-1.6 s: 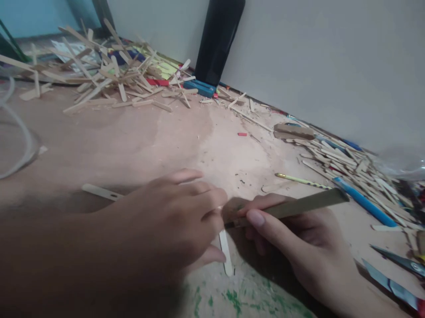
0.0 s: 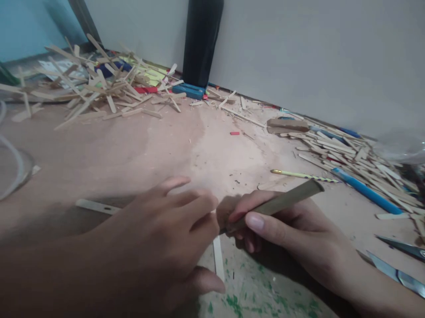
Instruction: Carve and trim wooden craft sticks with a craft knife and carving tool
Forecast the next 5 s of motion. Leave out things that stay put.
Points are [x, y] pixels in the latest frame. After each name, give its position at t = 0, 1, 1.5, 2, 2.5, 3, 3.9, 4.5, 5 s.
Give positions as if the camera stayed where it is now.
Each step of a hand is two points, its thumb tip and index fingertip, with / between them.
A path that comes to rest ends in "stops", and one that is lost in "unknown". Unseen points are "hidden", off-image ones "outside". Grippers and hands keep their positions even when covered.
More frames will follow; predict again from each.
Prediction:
wooden-handled carving tool: [274, 206] [288, 205] [285, 176] [267, 201] [254, 221] [246, 226] [234, 225] [248, 203] [244, 210]
wooden craft stick: [217, 246] [220, 260] [221, 231] [223, 233] [214, 221] [212, 220] [209, 220] [214, 218] [215, 226]
left hand: [230, 282]/[209, 235] [225, 289]/[217, 249] [201, 239]/[200, 265] [196, 232]/[201, 247] [176, 222]/[194, 232] [177, 208]/[191, 230] [175, 208]/[185, 234] [184, 222]/[193, 239] [191, 234]/[191, 243]
right hand: [239, 215]/[232, 229] [259, 206]/[250, 226] [275, 173]/[257, 164] unknown

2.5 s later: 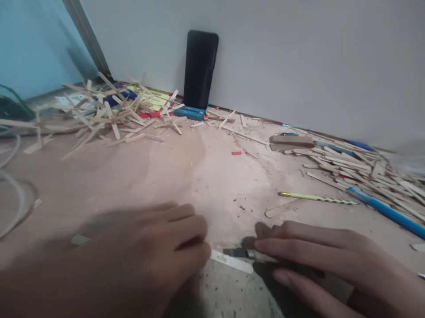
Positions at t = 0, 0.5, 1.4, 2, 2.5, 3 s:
wooden-handled carving tool: [266, 258] [257, 264] [244, 264] [258, 240] [254, 247] [250, 255]
left hand: [179, 258]/[198, 271] [179, 241]/[195, 269] [177, 241]/[189, 275] [187, 258]/[197, 282] [196, 269]/[196, 281] [183, 265]/[186, 283]
right hand: [252, 290]/[242, 251] [251, 305]/[241, 258] [249, 289]/[235, 282] [260, 239]/[244, 237] unknown

